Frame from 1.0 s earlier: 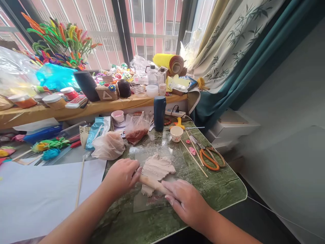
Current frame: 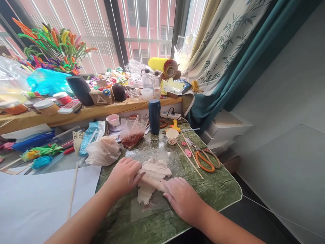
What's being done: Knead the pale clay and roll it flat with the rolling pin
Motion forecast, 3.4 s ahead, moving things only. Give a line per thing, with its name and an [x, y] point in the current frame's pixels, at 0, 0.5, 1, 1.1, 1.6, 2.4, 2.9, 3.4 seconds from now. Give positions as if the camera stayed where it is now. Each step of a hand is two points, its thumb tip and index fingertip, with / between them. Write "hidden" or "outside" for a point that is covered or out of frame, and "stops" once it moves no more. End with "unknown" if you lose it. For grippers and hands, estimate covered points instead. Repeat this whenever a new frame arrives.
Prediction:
wooden rolling pin: [152, 182] [154, 158] [155, 158] [155, 158] [154, 160] [152, 164] [154, 165] [154, 165]
left hand: [142, 172]/[138, 175] [145, 149]/[142, 155] [146, 151]/[144, 157] [146, 152]/[144, 158] [146, 158]/[149, 155] [145, 172]/[146, 154] [148, 149]/[146, 154] [150, 147]/[147, 152]
right hand: [167, 194]/[160, 185] [168, 165]/[162, 158] [168, 166]/[162, 158] [168, 167]/[161, 159] [169, 172]/[162, 162] [168, 186]/[161, 170] [167, 159]/[166, 162] [165, 154]/[166, 158]

